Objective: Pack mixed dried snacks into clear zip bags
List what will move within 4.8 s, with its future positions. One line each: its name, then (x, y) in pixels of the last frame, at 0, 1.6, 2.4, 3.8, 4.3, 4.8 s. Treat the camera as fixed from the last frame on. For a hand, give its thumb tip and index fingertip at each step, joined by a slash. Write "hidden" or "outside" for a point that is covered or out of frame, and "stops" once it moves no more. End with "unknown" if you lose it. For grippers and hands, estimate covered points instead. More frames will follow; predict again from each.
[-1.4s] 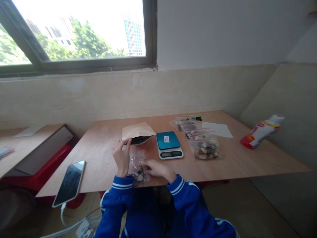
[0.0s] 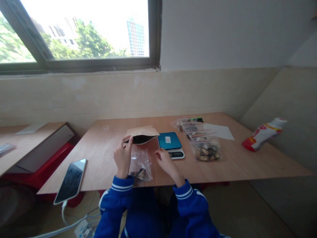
left hand: (132, 139)/(130, 137) (134, 147)/(133, 146) (131, 137)/(131, 137) (131, 139)/(132, 141) stops
right hand: (156, 154)/(152, 155) (142, 177)/(137, 172) (155, 146)/(152, 143) (146, 168)/(137, 166) (137, 172)/(134, 170) (153, 159)/(150, 162)

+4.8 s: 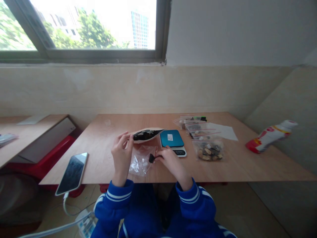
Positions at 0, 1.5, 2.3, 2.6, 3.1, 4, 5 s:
small clear zip bag: (142, 161) (143, 162) (116, 152) (113, 145) (118, 146) stops
clear zip bag of mixed dried slices: (209, 150) (209, 150) (209, 150) (209, 150) (209, 150) (209, 150) (162, 163)
left hand: (133, 137)/(134, 138) (126, 150)/(125, 144) (110, 158)/(109, 154) (119, 154)/(118, 148) (106, 160)/(117, 154) (140, 154)/(140, 152) (145, 153)/(150, 171)
right hand: (155, 156)/(152, 159) (156, 131)/(154, 130) (161, 129)/(159, 130) (162, 130)/(160, 132) (161, 132)/(159, 132) (195, 156)/(201, 148) (175, 159)/(166, 162)

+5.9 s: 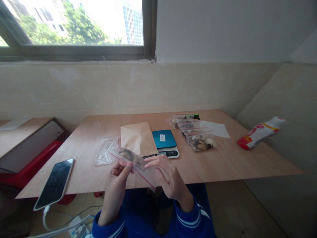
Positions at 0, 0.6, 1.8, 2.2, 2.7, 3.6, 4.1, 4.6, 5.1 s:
brown kraft paper pouch: (138, 139) (138, 139) (138, 139) (138, 139) (138, 139) (138, 139) (138, 139) (134, 139) (134, 132)
clear zip bag of mixed dried slices: (136, 165) (133, 163) (155, 167) (152, 165) (146, 165) (144, 168) (148, 168) stops
handful of dark and pale dried slices: hidden hidden hidden hidden hidden (158, 158) (162, 155) (163, 156) (167, 151)
left hand: (131, 162)/(130, 167) (139, 166)/(133, 171) (146, 174)/(142, 182) (142, 166)/(145, 158) (142, 164)/(143, 157) (140, 165)/(141, 164) (134, 167)/(134, 165) (127, 157)/(131, 153) (123, 138)/(124, 137)
right hand: (156, 171)/(145, 170) (136, 178)/(139, 170) (171, 150)/(170, 153) (165, 150)/(166, 149) (153, 160)/(153, 152) (149, 162)/(149, 155) (156, 157)/(155, 152) (158, 158)/(156, 152) (162, 151)/(163, 146)

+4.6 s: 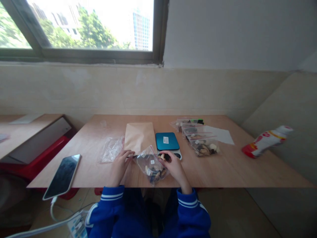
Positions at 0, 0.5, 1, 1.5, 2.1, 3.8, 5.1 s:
brown kraft paper pouch: (139, 139) (140, 132) (138, 136) (134, 136) (138, 136) (140, 136) (140, 134)
clear zip bag of mixed dried slices: (153, 167) (151, 168) (151, 168) (151, 168) (151, 168) (142, 170) (151, 174)
handful of dark and pale dried slices: (165, 157) (170, 153) (153, 125) (142, 129) hidden hidden hidden
handful of tan dried slices: hidden hidden hidden hidden hidden (152, 163) (161, 131)
left hand: (131, 156)/(135, 153) (128, 138)/(129, 136) (131, 132)/(131, 133) (131, 129)/(130, 129) (129, 127)/(129, 128) (130, 129)/(130, 131) (131, 129)/(132, 131)
right hand: (161, 159)/(160, 154) (165, 152)/(166, 148) (150, 126)/(152, 120) (139, 131)/(134, 123) (163, 136)/(158, 132) (148, 167)/(144, 168) (162, 133)/(159, 132)

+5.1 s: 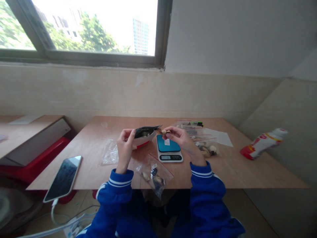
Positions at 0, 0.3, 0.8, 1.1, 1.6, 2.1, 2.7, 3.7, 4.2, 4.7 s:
clear zip bag of mixed dried slices: (156, 176) (156, 176) (156, 176) (156, 176) (156, 176) (156, 176) (149, 180) (143, 177) (141, 172) (142, 171)
handful of tan dried slices: (164, 133) (147, 132) (151, 132) (145, 135) hidden hidden hidden hidden hidden hidden
right hand: (165, 135)/(162, 133) (150, 132)/(148, 131) (148, 135)/(148, 132) (149, 132)/(148, 137) (152, 134)/(143, 131) (166, 160)/(162, 162) (156, 171)/(151, 169) (151, 178)/(143, 172) (147, 179)/(140, 167) unknown

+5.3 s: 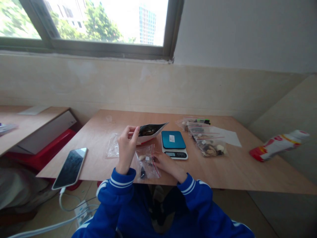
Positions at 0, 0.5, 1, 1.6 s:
handful of dark brown dried slices: (156, 159) (160, 152) (168, 143) hidden
right hand: (150, 162)/(148, 160) (158, 154)/(157, 151) (168, 146)/(169, 142) (164, 131)/(160, 121)

